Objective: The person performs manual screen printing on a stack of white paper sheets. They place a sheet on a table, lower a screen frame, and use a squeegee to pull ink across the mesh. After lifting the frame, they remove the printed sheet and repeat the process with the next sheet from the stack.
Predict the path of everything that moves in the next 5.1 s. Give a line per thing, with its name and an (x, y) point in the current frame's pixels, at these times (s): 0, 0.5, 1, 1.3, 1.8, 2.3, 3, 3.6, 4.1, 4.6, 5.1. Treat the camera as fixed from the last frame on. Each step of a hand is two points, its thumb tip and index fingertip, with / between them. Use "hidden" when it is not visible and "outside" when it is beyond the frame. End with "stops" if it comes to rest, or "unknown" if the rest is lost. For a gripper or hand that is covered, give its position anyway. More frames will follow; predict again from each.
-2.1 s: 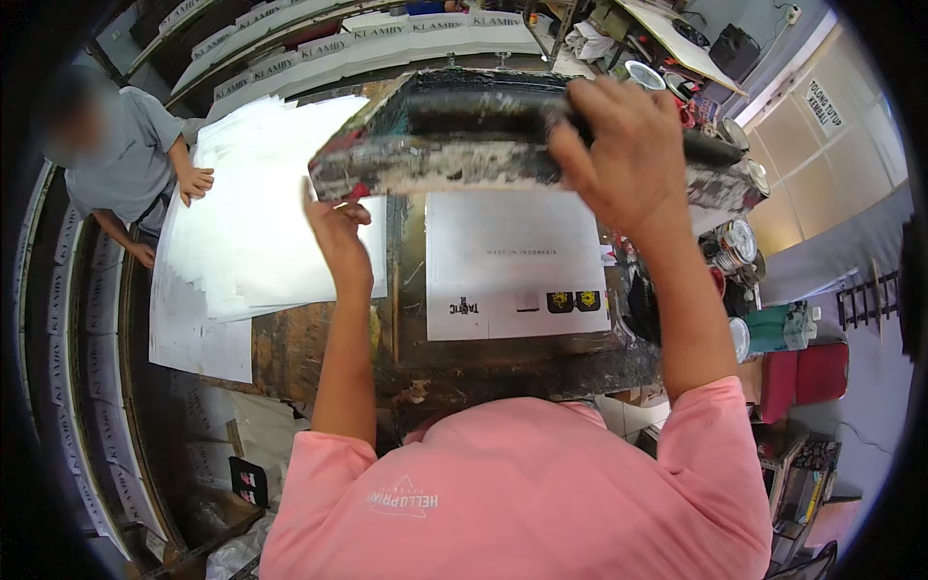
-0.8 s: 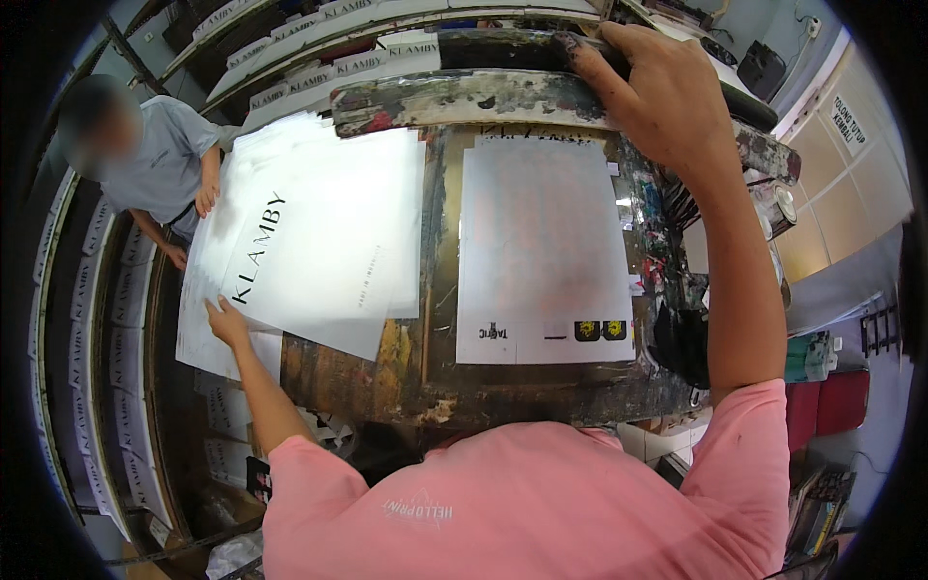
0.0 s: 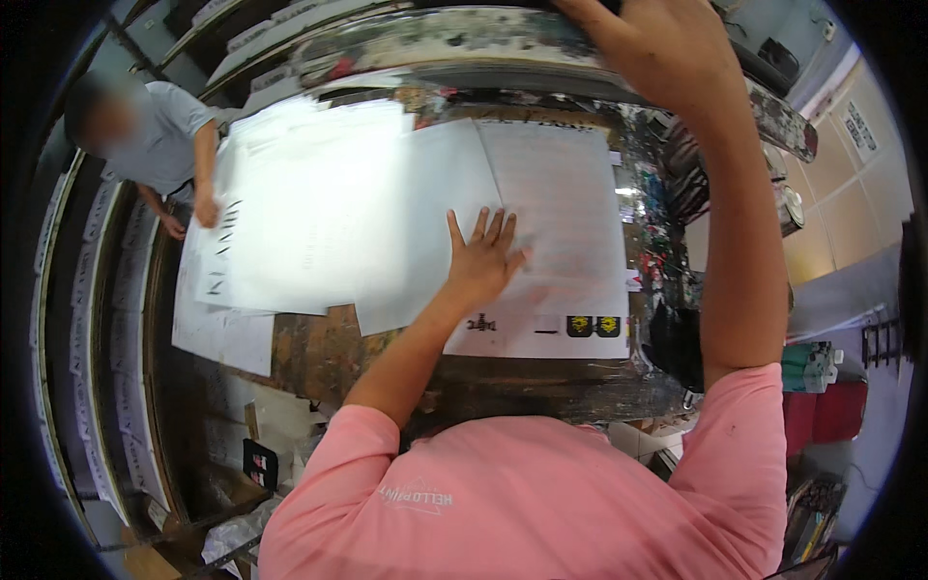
wooden screen printing frame: (536, 51) (589, 96) (490, 83) (555, 188) (541, 201) (534, 208) (521, 163) (547, 27) (537, 76) (530, 99) (541, 95)
ink-stained squeegee: (594, 17) (592, 126) (583, 215) (576, 255) (558, 290) (542, 132) (576, 225) outside (592, 31) (600, 59) (601, 52)
white paper sheet: (428, 225) (540, 217) (551, 221) hidden hidden hidden hidden (534, 214) (473, 217) (293, 232) (262, 242)
white paper sheet: hidden (320, 203) (320, 203) (320, 203) (320, 203) (320, 203) (320, 203) (320, 203) (320, 203) (349, 215) (382, 229)
left hand: (519, 259)/(508, 220) (599, 357)/(594, 273) (532, 258)/(496, 206) (429, 302)/(386, 248) (450, 358)/(408, 309) (451, 359)/(406, 303) (438, 276)/(370, 221) (476, 126)/(469, 119) (336, 189)/(335, 196) (241, 256)/(219, 249) (384, 236)/(386, 223)
right hand: outside/(619, 22) (578, 22)/(621, 54) outside/(618, 32) (550, 266)/(568, 231) (536, 311)/(538, 278) (522, 145)/(530, 132) (562, 248)/(585, 207) outside/(612, 7) (566, 15)/(596, 5) (580, 58)/(607, 33) (571, 42)/(606, 30)

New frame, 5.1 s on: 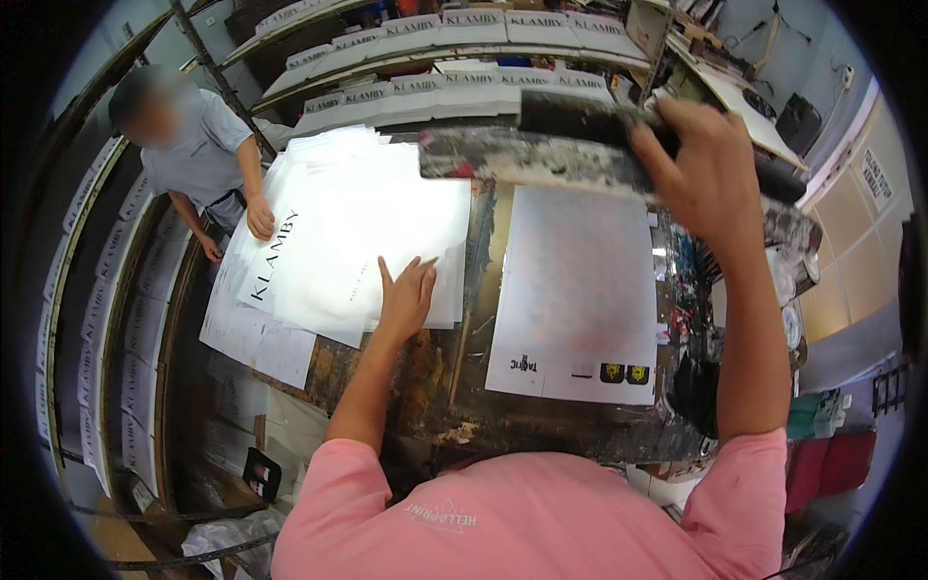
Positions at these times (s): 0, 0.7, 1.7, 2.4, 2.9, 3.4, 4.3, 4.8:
wooden screen printing frame: (609, 167) (642, 157) (586, 260) (583, 272) (583, 269) (592, 264) (596, 119) (590, 132)
ink-stained squeegee: (660, 133) (649, 125) (606, 271) (592, 198) (591, 339) (603, 341) (642, 83) (641, 97)
white paper sheet: (435, 268) (600, 282) hidden hidden hidden hidden (584, 254) (532, 255)
left hand: (439, 275)/(440, 263) (640, 406)/(637, 333) (485, 383)/(455, 339) (483, 405)/(450, 357) (486, 391)/(457, 347) (499, 362)/(462, 313) (527, 177)/(526, 168) (425, 209)/(421, 217)
right hand: (638, 125)/(663, 113) (658, 124)/(688, 150) (604, 275)/(594, 253) (576, 206)/(579, 191) (574, 356)/(579, 330) (583, 363)/(595, 337) (621, 66)/(658, 85) (624, 75)/(651, 75)

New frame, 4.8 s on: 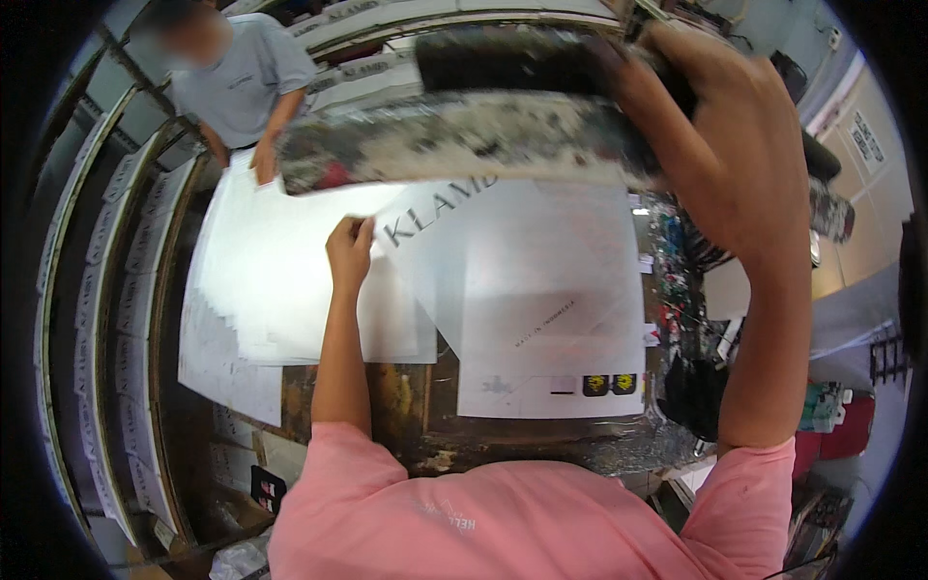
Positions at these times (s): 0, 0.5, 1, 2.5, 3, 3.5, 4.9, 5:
wooden screen printing frame: (544, 138) (558, 166) (584, 195) (557, 253) (556, 251) (559, 251) (505, 124) (502, 126)
ink-stained squeegee: (624, 75) (645, 122) (792, 205) (572, 374) (562, 198) (591, 329) (630, 60) (631, 62)
white paper sheet: (493, 268) (319, 264) (348, 333) hidden hidden hidden hidden hidden
white paper sheet: (297, 283) (383, 281) (501, 280) hidden hidden hidden (486, 270) (475, 273)
left hand: (373, 216)/(371, 224) (242, 284)/(225, 282) (554, 407)/(551, 322) (465, 405)/(422, 351) (466, 418)/(424, 360) (466, 401)/(417, 347) (356, 212)/(356, 219) (343, 217)/(345, 223)
right hand: (595, 44)/(637, 40) (619, 123)/(651, 76) (611, 108)/(665, 142) (551, 401)/(554, 370) (541, 214)/(547, 196) (561, 336)/(571, 315) (661, 71)/(669, 42) (658, 70)/(675, 49)

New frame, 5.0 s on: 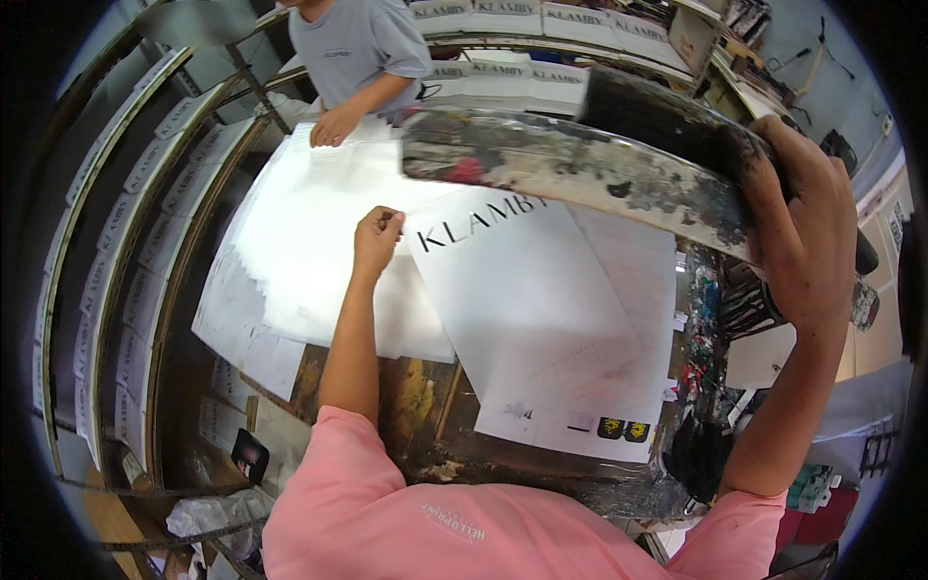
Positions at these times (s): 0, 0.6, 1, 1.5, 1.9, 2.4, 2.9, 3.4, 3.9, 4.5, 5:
wooden screen printing frame: (602, 171) (649, 221) (672, 214) (674, 239) (710, 257) (687, 278) (601, 304) (596, 311) (603, 305) (619, 317) (636, 273)
ink-stained squeegee: (725, 142) (736, 196) (750, 193) (668, 179) (735, 212) (731, 243) (626, 242) (619, 221) (601, 358) (611, 408) (712, 250)
white paper sheet: (519, 297) (381, 225) (381, 225) (381, 225) hidden hidden hidden hidden hidden hidden hidden
white paper sheet: (326, 268) (379, 312) (421, 314) (567, 300) (585, 306) (593, 321) stops
left hand: (401, 213)/(401, 219) (449, 328)/(453, 295) (490, 322)/(476, 297) (610, 454)/(621, 376) (632, 471)/(648, 404) (573, 366)/(544, 296) (485, 428)/(445, 371) (479, 439)/(438, 392) (475, 430)/(441, 383) (492, 409)/(454, 352) (475, 256)/(468, 239)
right hand: (749, 158)/(761, 138) (715, 191)/(744, 174) (720, 183)/(750, 170) (735, 199)/(759, 241) (737, 247)/(765, 287) (692, 239)/(733, 216) (618, 252)/(612, 231) (599, 226)/(602, 210) (579, 371)/(587, 341) (585, 426)/(601, 403) (705, 263)/(722, 245)

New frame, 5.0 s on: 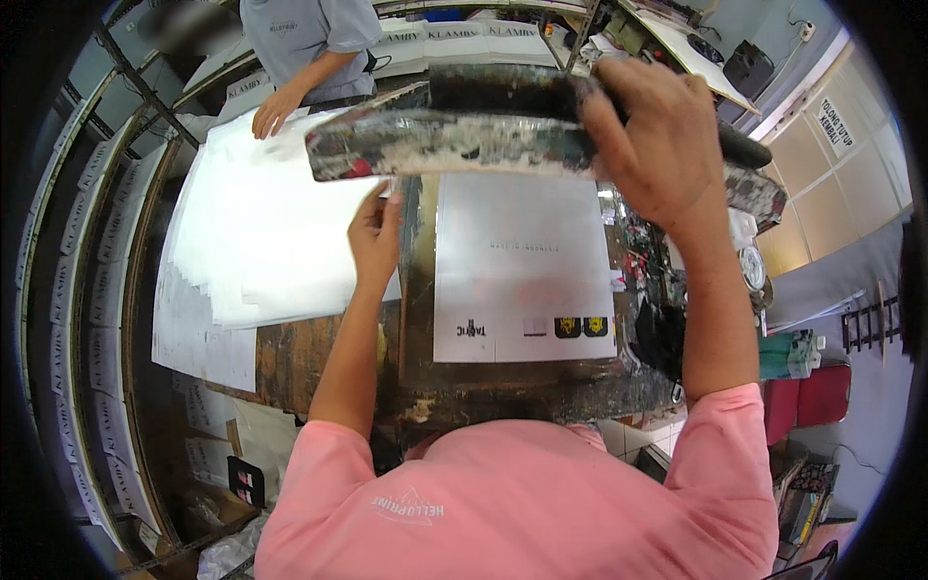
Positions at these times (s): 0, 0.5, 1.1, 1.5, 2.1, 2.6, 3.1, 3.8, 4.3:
wooden screen printing frame: (529, 138) (534, 37) (524, 80) (502, 100) (539, 101) (574, 100) (555, 92) (568, 107) (533, 215)
ink-stained squeegee: (594, 101) outside (592, 38) (594, 55) (602, 58) (571, 51) (554, 49) (608, 67) (548, 321)
white paper sheet: (519, 232) (520, 215) (400, 220) (301, 240) (276, 237) hidden hidden hidden hidden
white paper sheet: (290, 232) (290, 232) (290, 232) (328, 224) (396, 213) (520, 238) (534, 224) (530, 232) hidden
left hand: (393, 193)/(384, 182) (449, 139)/(442, 135) (309, 177)/(304, 170) (222, 251)/(214, 249) (433, 267)/(431, 238) (586, 296)/(595, 270) (566, 289)/(572, 262) (478, 264)/(448, 226) (444, 353)/(393, 309)
right hand: (589, 111)/(605, 97) outside/(625, 31) (584, 23)/(611, 23) (603, 46)/(622, 39) (583, 39)/(621, 68) (618, 55)/(646, 101) (604, 62)/(637, 98) (561, 52)/(608, 49) (529, 334)/(533, 309)

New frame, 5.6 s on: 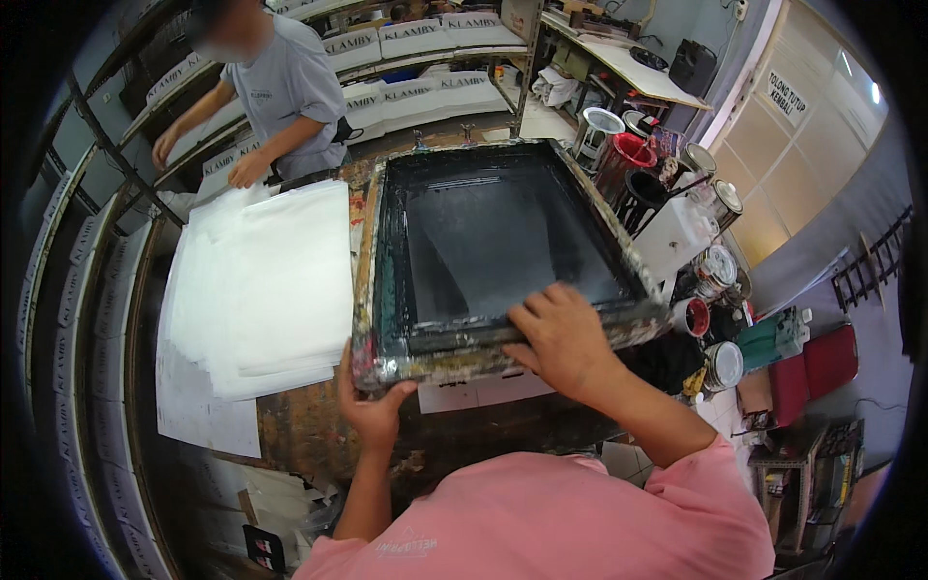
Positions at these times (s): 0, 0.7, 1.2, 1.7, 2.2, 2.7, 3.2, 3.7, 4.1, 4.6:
wooden screen printing frame: (500, 246) (456, 122) (434, 160) (457, 169) (467, 170) (493, 162) (479, 133) (493, 140) (484, 243) (485, 268)
ink-stained squeegee: (529, 326) (487, 76) (498, 102) (520, 127) (526, 123) (520, 119) (523, 106) (526, 93) (530, 293) (480, 177)
white paper sheet: hidden (492, 286) (430, 294) (283, 287) (261, 295) (261, 295) hidden hidden hidden hidden
white paper sheet: (283, 287) (283, 287) (283, 287) (307, 309) (335, 333) (463, 276) (499, 269) (499, 278) hidden hidden
left hand: (414, 377)/(351, 338) (402, 198)/(398, 198) (310, 250)/(310, 256) (216, 299)/(199, 293) (350, 306)/(348, 287) (528, 379)/(505, 312) (580, 385)/(558, 315) (550, 341)/(516, 276) (408, 370)/(343, 315) (434, 418)/(376, 369)
right hand: (509, 345)/(518, 316) (486, 64)/(506, 73) (483, 93)/(508, 81) (505, 125)/(530, 114) (497, 127)/(526, 118) (468, 117)/(532, 130) (479, 102)/(550, 130) (463, 94)/(519, 92) (521, 299)/(509, 268) (475, 184)/(460, 171)

